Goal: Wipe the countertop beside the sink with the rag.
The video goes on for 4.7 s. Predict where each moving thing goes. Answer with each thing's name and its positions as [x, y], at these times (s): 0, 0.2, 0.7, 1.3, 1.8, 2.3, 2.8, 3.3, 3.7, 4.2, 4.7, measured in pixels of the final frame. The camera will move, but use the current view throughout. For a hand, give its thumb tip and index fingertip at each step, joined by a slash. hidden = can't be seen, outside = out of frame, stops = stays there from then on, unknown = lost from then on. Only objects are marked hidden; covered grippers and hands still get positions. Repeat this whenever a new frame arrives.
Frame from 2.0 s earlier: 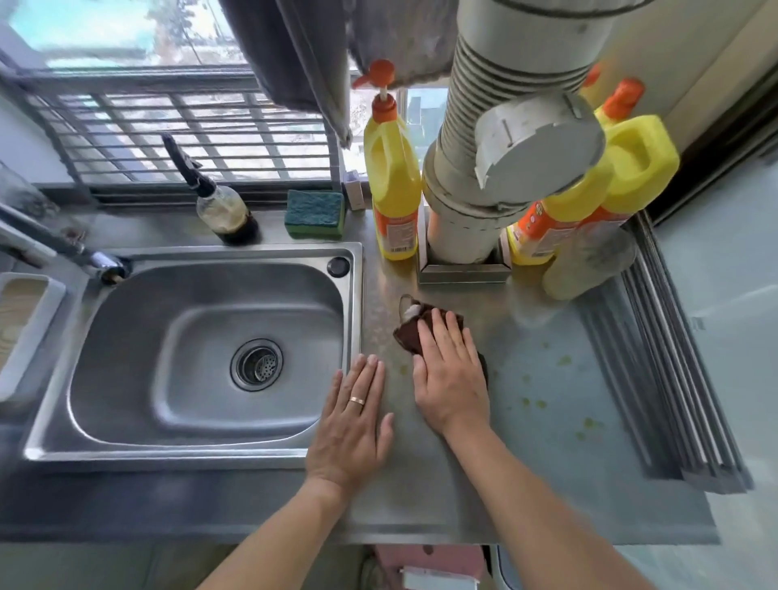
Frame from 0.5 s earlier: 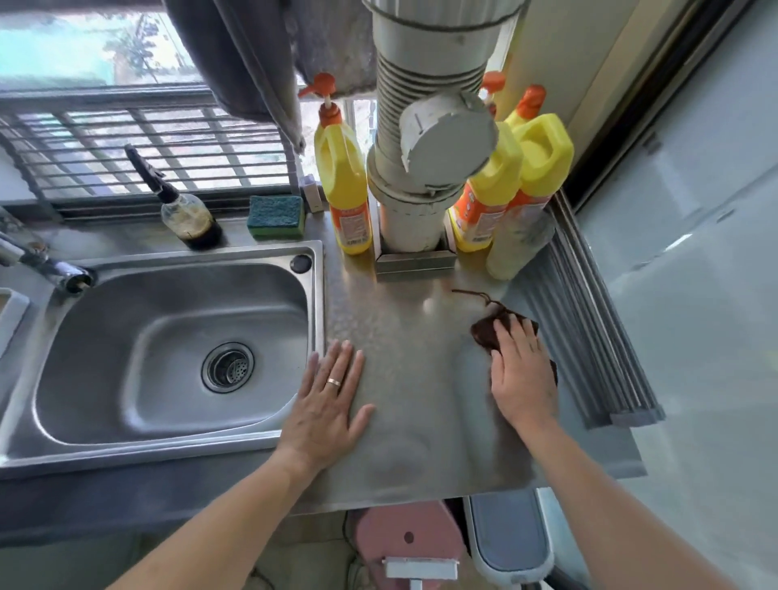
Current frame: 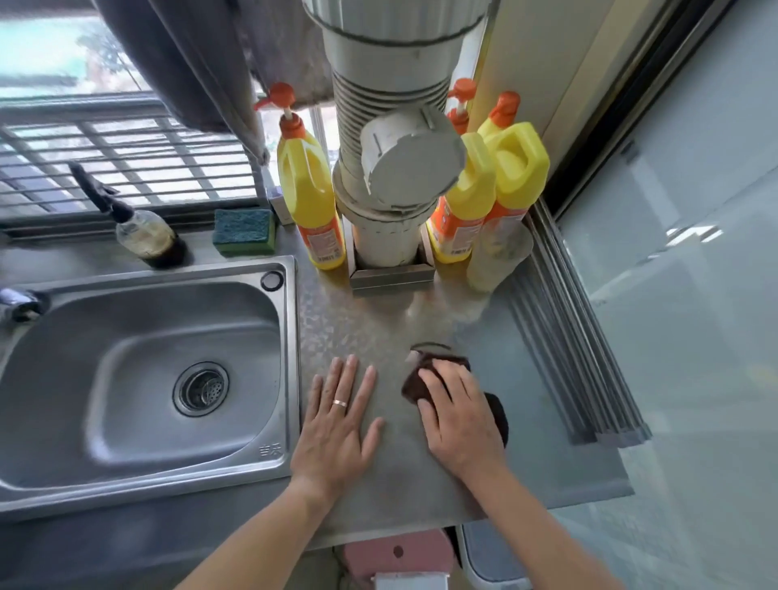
dark brown rag: [440, 382] [415, 323] [522, 361] [466, 417] [514, 394] [420, 318] [439, 412] [441, 347] [403, 446] [395, 423] [237, 422]
left hand: [377, 420]/[366, 370] [377, 418]/[365, 368] [378, 419]/[367, 369] [375, 441]/[366, 392] [369, 424]/[369, 379] [371, 421]/[369, 375] [370, 427]/[365, 382] [371, 420]/[361, 372] [355, 427]/[351, 401] [352, 440]/[351, 401] [121, 428]/[119, 398]
right hand: [427, 403]/[429, 374] [404, 339]/[405, 316] [514, 378]/[524, 354] [449, 442]/[461, 403] [513, 408]/[522, 377] [406, 320]/[407, 294] [455, 391]/[442, 371] [425, 362]/[423, 333] [411, 448]/[398, 423] [395, 401]/[406, 360] [246, 373]/[248, 369]

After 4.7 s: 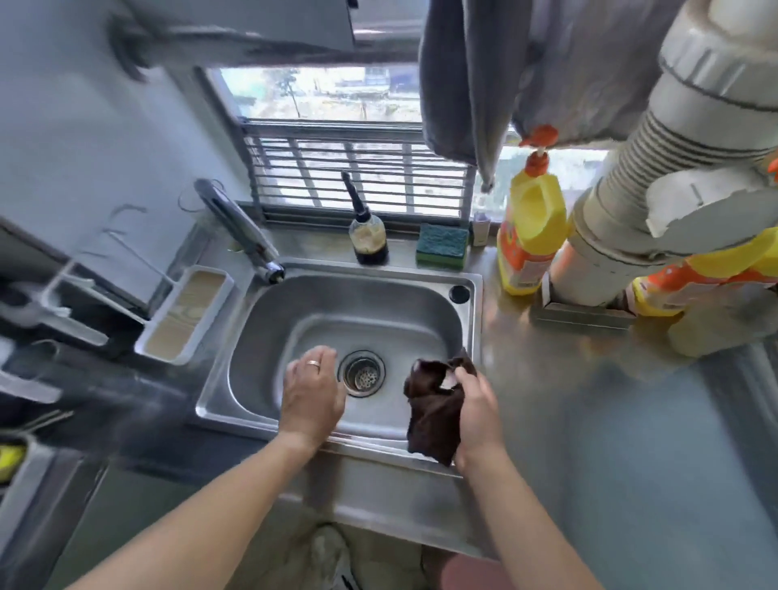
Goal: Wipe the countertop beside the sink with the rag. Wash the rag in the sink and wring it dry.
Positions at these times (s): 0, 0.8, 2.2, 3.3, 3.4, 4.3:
dark brown rag: [434, 411] [327, 331] [324, 340] [327, 338] [329, 340] [333, 342]
left hand: [333, 387]/[333, 362] [283, 276]/[290, 288] [321, 319]/[342, 328] [318, 325]/[328, 323] [323, 317]/[337, 326] [316, 316]/[339, 330]
right hand: [452, 371]/[447, 367] [326, 295]/[329, 297] [332, 301]/[327, 296] [337, 322]/[339, 330] [329, 316]/[340, 331] [333, 314]/[339, 329]

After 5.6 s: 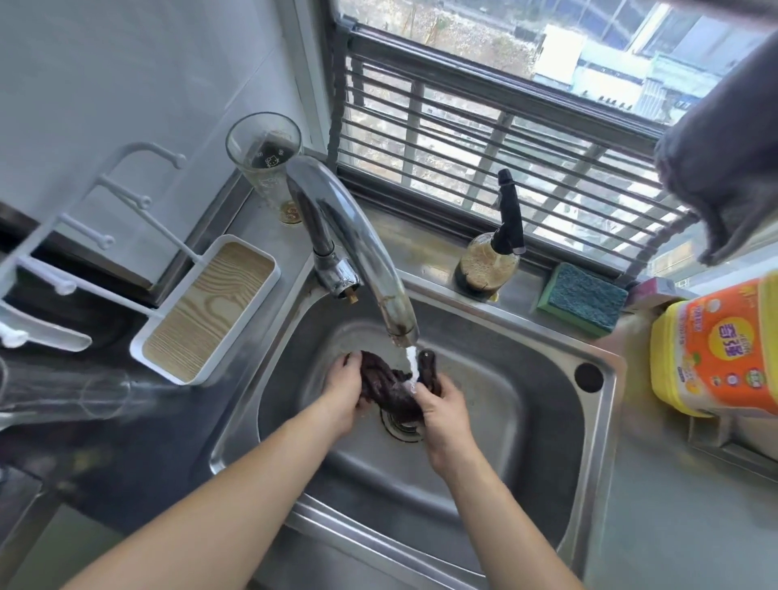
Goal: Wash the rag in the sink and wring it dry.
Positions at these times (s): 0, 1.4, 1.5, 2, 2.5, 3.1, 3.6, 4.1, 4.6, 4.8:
dark brown rag: [394, 388] [402, 400] [398, 395] [420, 406] [408, 397] [404, 390] [404, 401] [390, 391] [389, 401] [403, 401]
left hand: [361, 350]/[370, 357] [396, 373]/[406, 399] [379, 367]/[381, 375] [425, 382]/[429, 398] [416, 368]/[415, 390] [397, 366]/[408, 390] [408, 363]/[417, 387] [383, 347]/[393, 370] [407, 359]/[405, 376] [415, 360]/[419, 379]
right hand: [397, 383]/[405, 379] [406, 363]/[421, 364] [402, 373]/[420, 364] [462, 352]/[444, 367] [434, 353]/[420, 368] [437, 353]/[442, 351] [441, 355]/[436, 372] [407, 377]/[403, 397] [412, 366]/[400, 385] [431, 358]/[418, 376]

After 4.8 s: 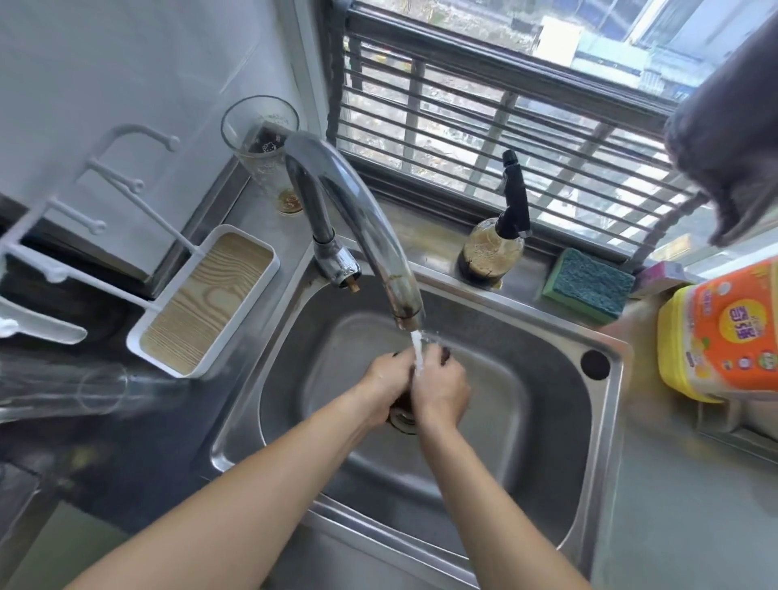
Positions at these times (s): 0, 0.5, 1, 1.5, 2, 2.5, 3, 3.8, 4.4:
dark brown rag: [407, 392] [408, 384] [399, 400] [407, 397] [402, 403] [415, 395] [401, 385] [410, 391] [387, 393]
left hand: [418, 350]/[422, 369] [394, 350]/[405, 376] [413, 353]/[423, 378] [404, 352]/[415, 375] [410, 358]/[421, 385] [415, 354]/[423, 381] [373, 338]/[387, 365] [404, 356]/[425, 386] [406, 351]/[406, 380]
right hand: [434, 347]/[422, 366] [440, 351]/[428, 365] [422, 360]/[417, 377] [407, 361]/[406, 377] [432, 351]/[417, 374] [457, 352]/[445, 376] [447, 356]/[442, 377] [426, 331]/[416, 360] [400, 361]/[393, 380]

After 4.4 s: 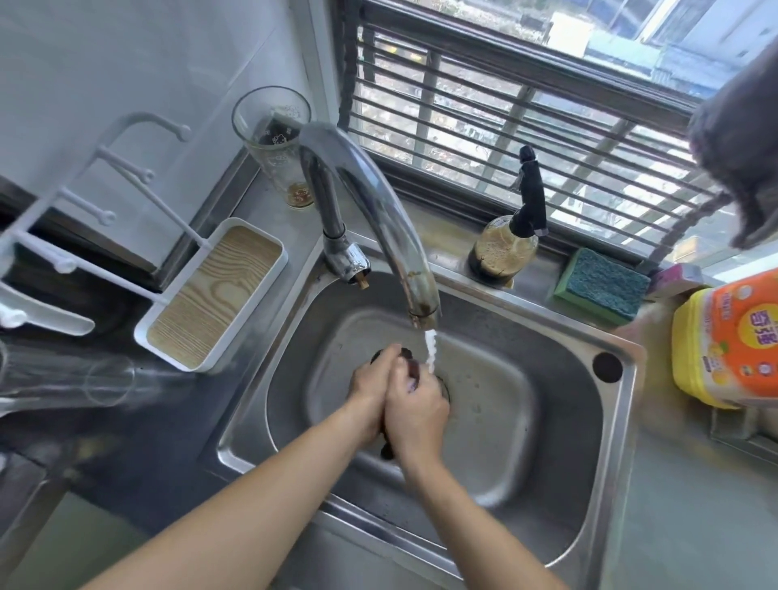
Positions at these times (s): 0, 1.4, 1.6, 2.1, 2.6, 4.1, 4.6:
dark brown rag: [394, 392] [389, 397] [420, 404] [421, 399] [411, 399] [394, 393] [422, 397]
left hand: [414, 349]/[414, 379] [411, 353]/[407, 364] [431, 365]/[428, 384] [420, 371]/[423, 386] [424, 364]/[429, 386] [406, 361]/[408, 373] [421, 360]/[420, 389]
right hand: [408, 360]/[401, 379] [410, 363]/[398, 386] [456, 353]/[438, 369] [451, 341]/[440, 358] [440, 358]/[431, 376] [411, 362]/[401, 381] [456, 340]/[443, 361]

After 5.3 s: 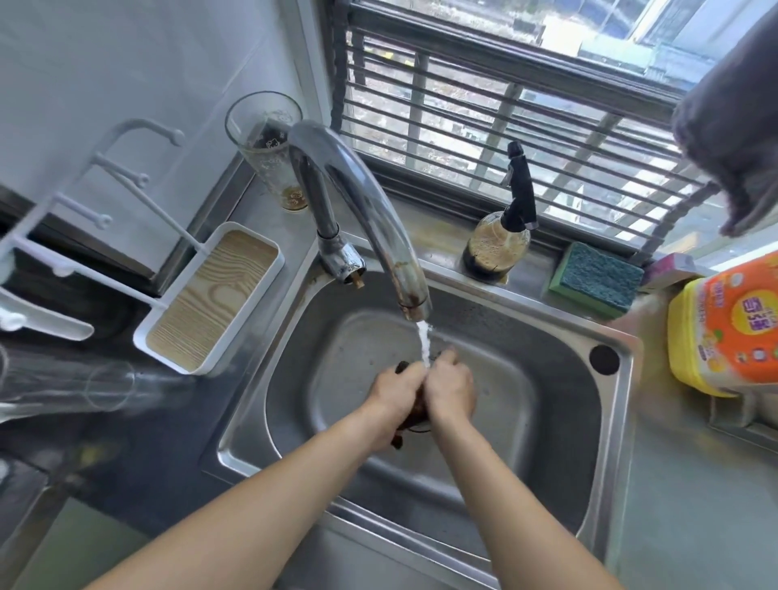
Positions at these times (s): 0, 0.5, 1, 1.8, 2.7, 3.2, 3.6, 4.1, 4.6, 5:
dark brown rag: [415, 405] [408, 402] [419, 377] [409, 402] [405, 390] [394, 396] [412, 389] [428, 398] [419, 387] [401, 390]
left hand: [424, 365]/[428, 385] [422, 352]/[425, 380] [401, 350]/[405, 358] [423, 359]/[427, 383] [381, 343]/[392, 364] [415, 357]/[422, 375] [403, 359]/[420, 380] [436, 368]/[436, 398] [413, 347]/[429, 382] [385, 330]/[407, 369]
right hand: [456, 352]/[439, 371] [436, 362]/[421, 376] [459, 355]/[446, 355] [437, 354]/[424, 377] [430, 375]/[408, 371] [420, 359]/[414, 376] [439, 337]/[441, 362] [469, 352]/[452, 362] [446, 338]/[430, 355] [421, 372]/[422, 389]

